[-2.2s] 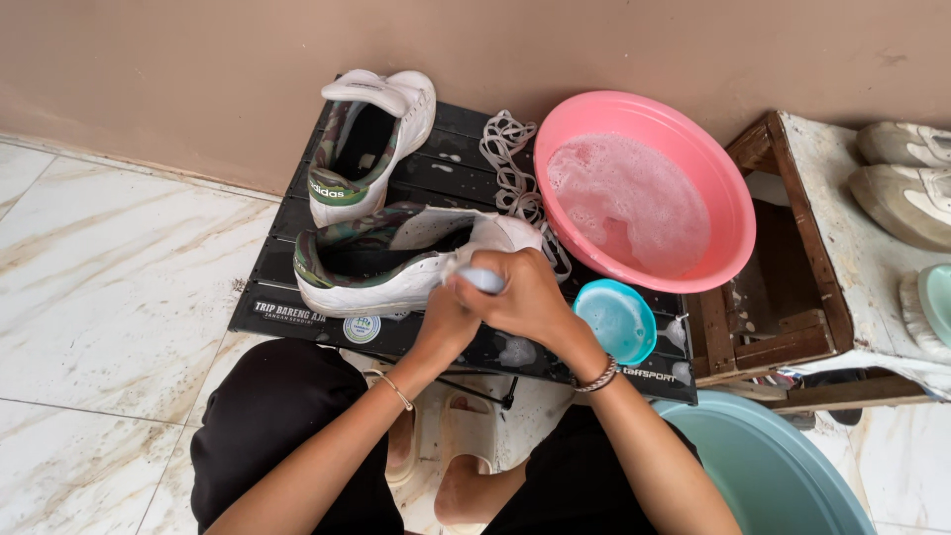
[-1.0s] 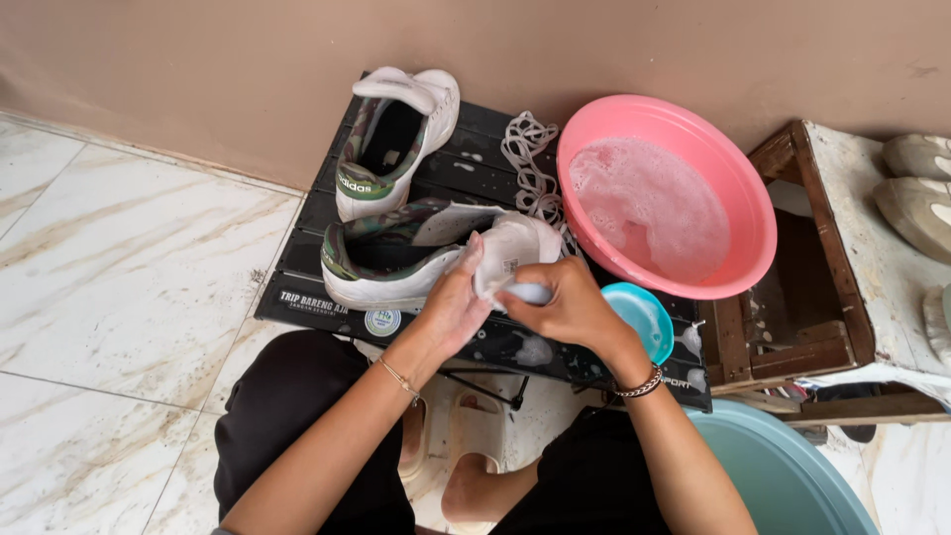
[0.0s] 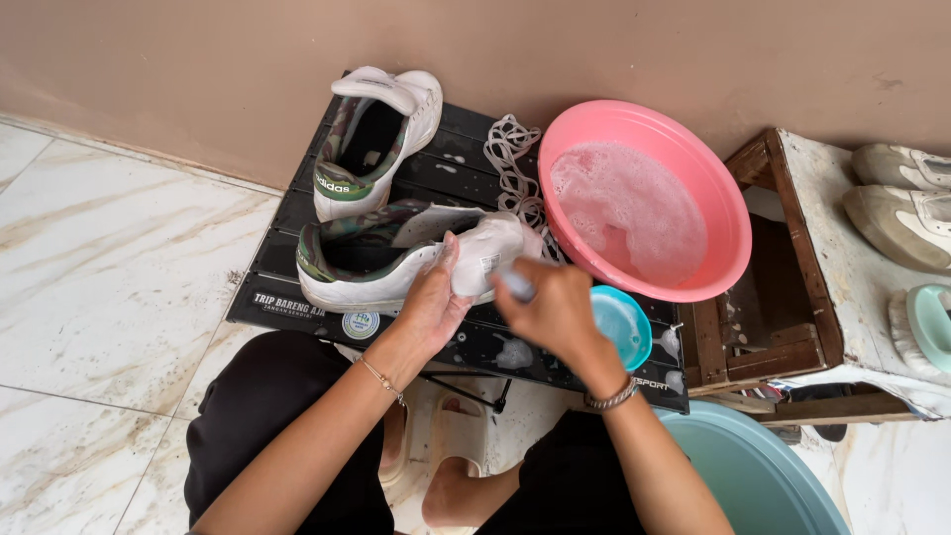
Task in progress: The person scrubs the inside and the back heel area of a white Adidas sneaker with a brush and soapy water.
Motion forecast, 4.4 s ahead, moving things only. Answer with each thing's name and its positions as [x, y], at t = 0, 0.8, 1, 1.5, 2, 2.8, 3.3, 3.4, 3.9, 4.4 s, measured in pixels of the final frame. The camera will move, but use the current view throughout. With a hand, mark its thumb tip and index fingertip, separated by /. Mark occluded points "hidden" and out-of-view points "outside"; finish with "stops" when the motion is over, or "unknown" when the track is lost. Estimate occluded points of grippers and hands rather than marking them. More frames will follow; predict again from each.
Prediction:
pale blue scrub brush: [514, 284] [514, 248] [494, 249] [504, 245] [486, 282] [467, 320] [511, 283] [504, 284] [463, 311] [498, 272]
left hand: [453, 234]/[473, 244] [475, 290]/[461, 266] [470, 283]/[458, 263] [480, 283]/[466, 266] [470, 301]/[470, 269] [462, 248]/[469, 248] [458, 237]/[466, 235] [460, 235]/[468, 231] [459, 236]/[467, 240] [454, 236]/[461, 236]
right hand: [492, 282]/[517, 298] [496, 249]/[507, 256] [469, 251]/[482, 256] [483, 247]/[495, 254] [460, 286]/[469, 294] [444, 319]/[471, 331] [490, 278]/[514, 295] [482, 278]/[505, 297] [438, 305]/[465, 322] [476, 269]/[500, 280]

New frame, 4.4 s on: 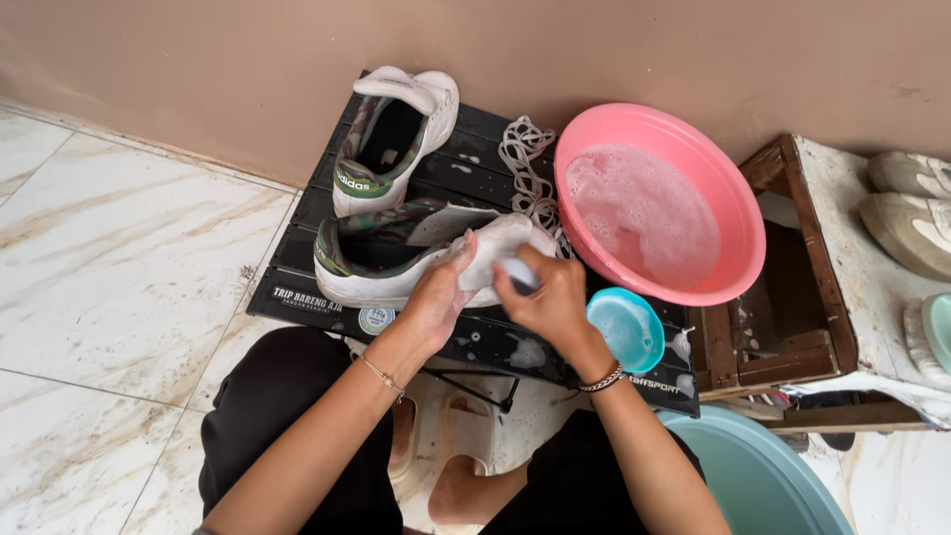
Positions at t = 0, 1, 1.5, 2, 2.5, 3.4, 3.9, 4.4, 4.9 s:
white Adidas sneaker with green heel: [426, 254] [438, 270] [462, 282] [490, 259] [494, 257] [507, 252] [459, 268] [453, 261] [451, 252]
pale blue scrub brush: [517, 272] [536, 275] [554, 254] [632, 331] [579, 286] [593, 260] [547, 215] [548, 218] [630, 242]
left hand: [473, 235]/[478, 236] [399, 238]/[377, 234] [435, 254]/[415, 262] [463, 226]/[455, 235] [438, 233]/[442, 240] [464, 223]/[450, 239] [466, 276]/[462, 210] [476, 215]/[449, 222] [467, 227]/[462, 232]
right hand: [495, 268]/[519, 280] [519, 275]/[526, 286] [541, 256]/[542, 256] [603, 320]/[613, 332] [570, 268]/[579, 267] [555, 255]/[552, 262] [523, 261]/[524, 253] [528, 231]/[538, 200] [621, 243]/[625, 234]

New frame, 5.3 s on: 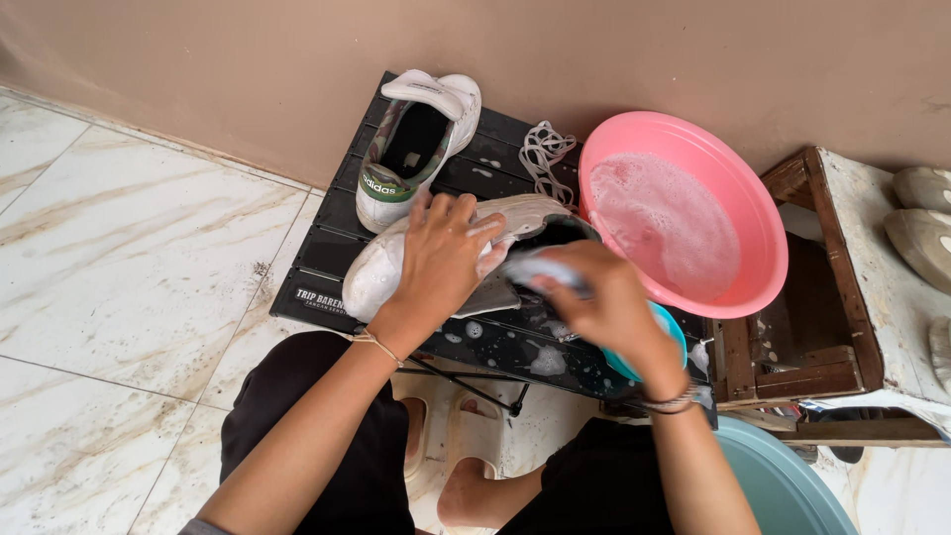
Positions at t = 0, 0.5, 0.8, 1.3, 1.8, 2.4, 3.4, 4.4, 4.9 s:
pale blue scrub brush: [541, 272] [497, 294] [511, 289] [496, 309] [509, 291] [539, 254] [519, 278] [499, 292] [495, 305]
left hand: [504, 243]/[492, 233] [525, 258]/[474, 223] [529, 250]/[475, 209] [531, 266]/[497, 215] [530, 257]/[499, 217] [521, 243]/[496, 214] [527, 252]/[493, 213] [530, 249]/[486, 216] [532, 256]/[479, 224]
right hand: [525, 278]/[520, 262] [478, 297]/[476, 310] [502, 300]/[499, 302] [483, 316]/[478, 327] [501, 302]/[501, 306] [530, 278]/[537, 268] [505, 290]/[519, 292] [488, 301]/[495, 302] [479, 313]/[487, 325]

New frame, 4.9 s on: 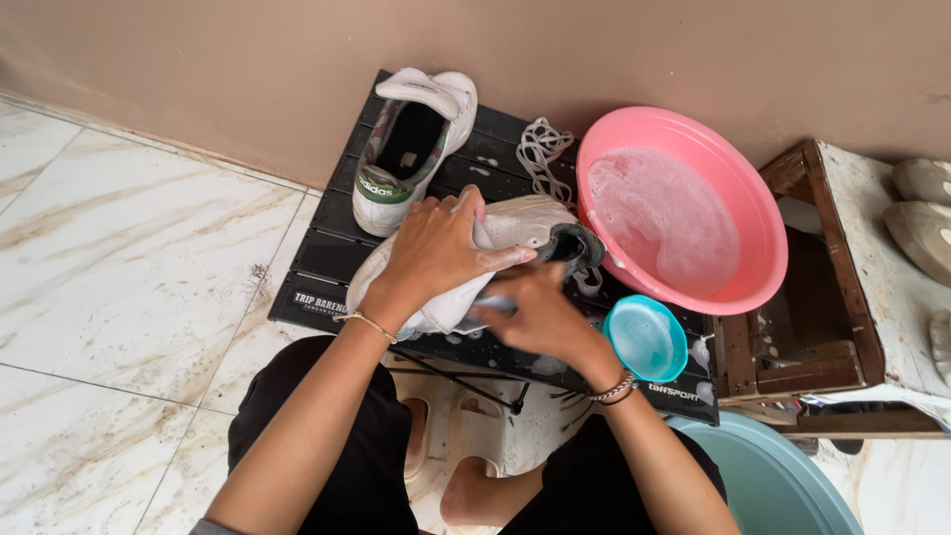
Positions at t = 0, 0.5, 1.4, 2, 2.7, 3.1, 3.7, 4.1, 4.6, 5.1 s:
white Adidas sneaker with green heel: [473, 267] [472, 268] [476, 269] [476, 268] [478, 266] [478, 269] [481, 264] [483, 266] [473, 252] [478, 247]
pale blue scrub brush: [493, 306] [501, 296] [535, 275] [496, 326] [496, 315] [522, 284] [487, 317] [614, 257] [668, 241] [539, 267]
left hand: [530, 257]/[476, 225] [531, 256]/[476, 230] [537, 265]/[480, 234] [537, 266]/[481, 233] [538, 265]/[482, 233] [539, 264]/[482, 233] [538, 263]/[482, 231] [536, 258]/[478, 227] [530, 270]/[484, 207] [520, 255]/[472, 216]
right hand: [477, 314]/[486, 327] [487, 308]/[494, 309] [508, 297]/[527, 287] [483, 342]/[492, 352] [476, 326]/[485, 333] [498, 300]/[506, 298] [462, 326]/[486, 338] [616, 230]/[620, 234] [647, 238]/[661, 234] [528, 283]/[531, 272]

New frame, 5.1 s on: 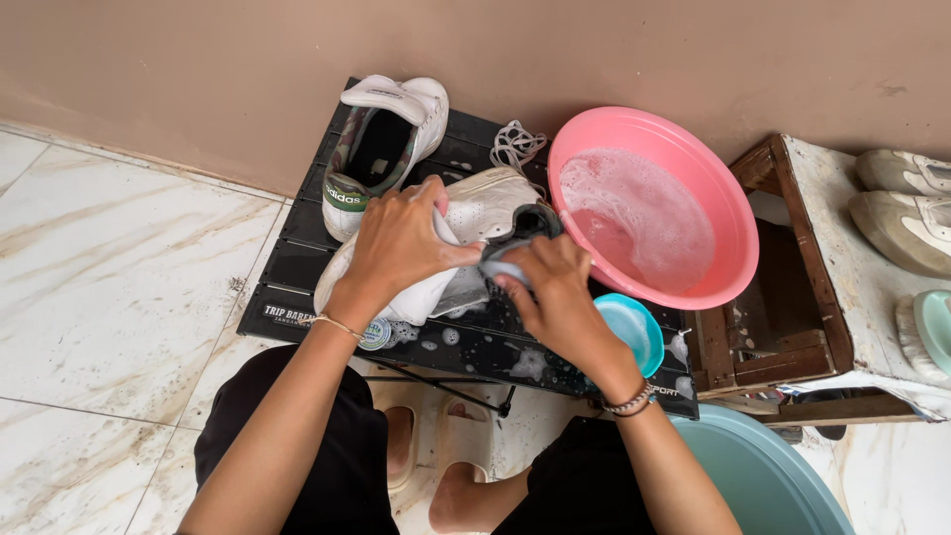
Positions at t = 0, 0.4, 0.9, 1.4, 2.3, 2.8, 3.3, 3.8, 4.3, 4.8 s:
white Adidas sneaker with green heel: [446, 250] [441, 256] [440, 260] [436, 259] [436, 259] [440, 257] [443, 257] [448, 271] [446, 279] [449, 279]
pale blue scrub brush: [507, 267] [497, 262] [449, 316] [475, 277] [475, 283] [450, 308] [491, 269] [516, 267] [464, 304] [495, 276]
left hand: [487, 256]/[438, 219] [487, 255]/[442, 223] [483, 257]/[444, 224] [483, 253]/[443, 222] [486, 255]/[442, 222] [491, 255]/[443, 226] [484, 252]/[442, 223] [477, 251]/[438, 228] [476, 252]/[438, 234] [486, 266]/[443, 243]
right hand: [496, 285]/[498, 273] [487, 274]/[492, 273] [438, 320]/[428, 326] [466, 285]/[467, 293] [469, 292]/[468, 293] [435, 315]/[437, 323] [475, 285]/[480, 293] [494, 287]/[505, 287] [448, 336]/[459, 332] [476, 299]/[479, 295]

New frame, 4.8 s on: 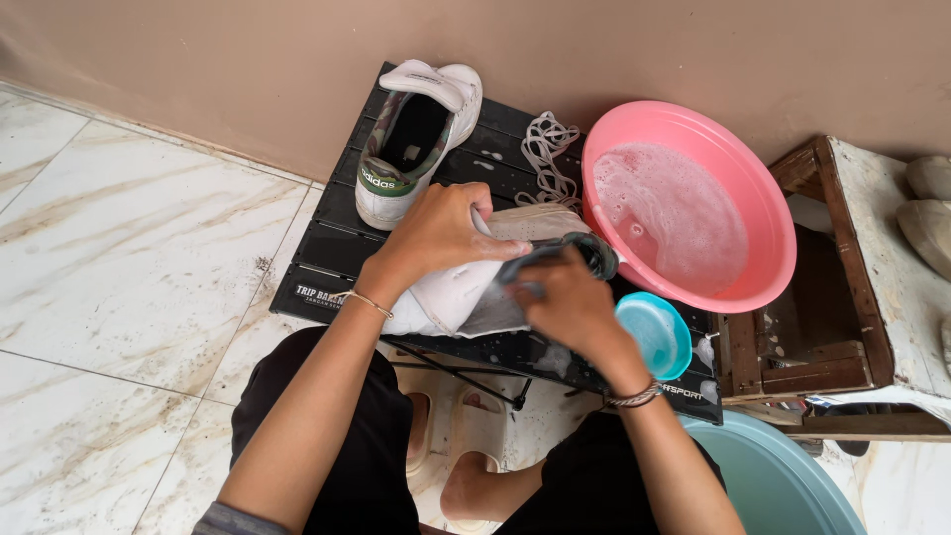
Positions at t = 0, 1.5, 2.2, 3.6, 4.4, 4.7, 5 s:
white Adidas sneaker with green heel: [484, 272] [471, 257] stops
pale blue scrub brush: [528, 272] [517, 265] [510, 266] [496, 286] [493, 280] [485, 295] [509, 264]
left hand: [523, 261]/[480, 236] [510, 250]/[466, 226] [515, 247]/[470, 223] stops
right hand: [508, 294]/[510, 290] [503, 270]/[519, 264] [489, 273]/[508, 269] [475, 294]/[494, 292] [470, 296]/[490, 289] [459, 303]/[488, 301] [497, 272]/[516, 266]

